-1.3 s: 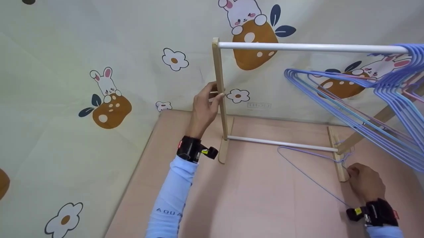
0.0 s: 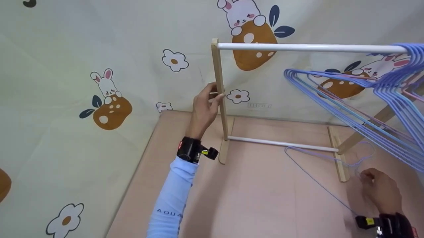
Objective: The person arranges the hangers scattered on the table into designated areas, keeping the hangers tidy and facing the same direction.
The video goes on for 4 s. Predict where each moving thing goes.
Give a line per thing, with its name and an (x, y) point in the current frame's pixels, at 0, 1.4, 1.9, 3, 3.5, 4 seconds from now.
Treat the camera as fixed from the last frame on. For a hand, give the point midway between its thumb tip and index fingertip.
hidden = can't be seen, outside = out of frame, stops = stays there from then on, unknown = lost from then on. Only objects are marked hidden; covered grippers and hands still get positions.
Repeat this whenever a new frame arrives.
blue wire hanger: (340, 177) (347, 176) (335, 169) (322, 143) (323, 134) (334, 125)
right hand: (359, 178) (365, 173) (347, 166) (334, 145) (340, 135) (353, 128)

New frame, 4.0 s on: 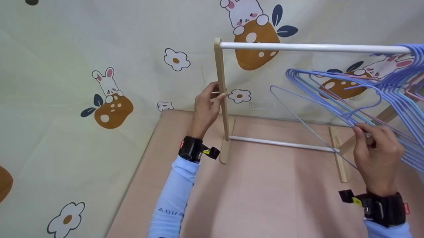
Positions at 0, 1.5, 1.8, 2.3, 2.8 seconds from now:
blue wire hanger: (337, 125) (358, 102) (361, 98) (352, 109) (352, 110)
right hand: (355, 129) (391, 103) (392, 96) (379, 100) (380, 102)

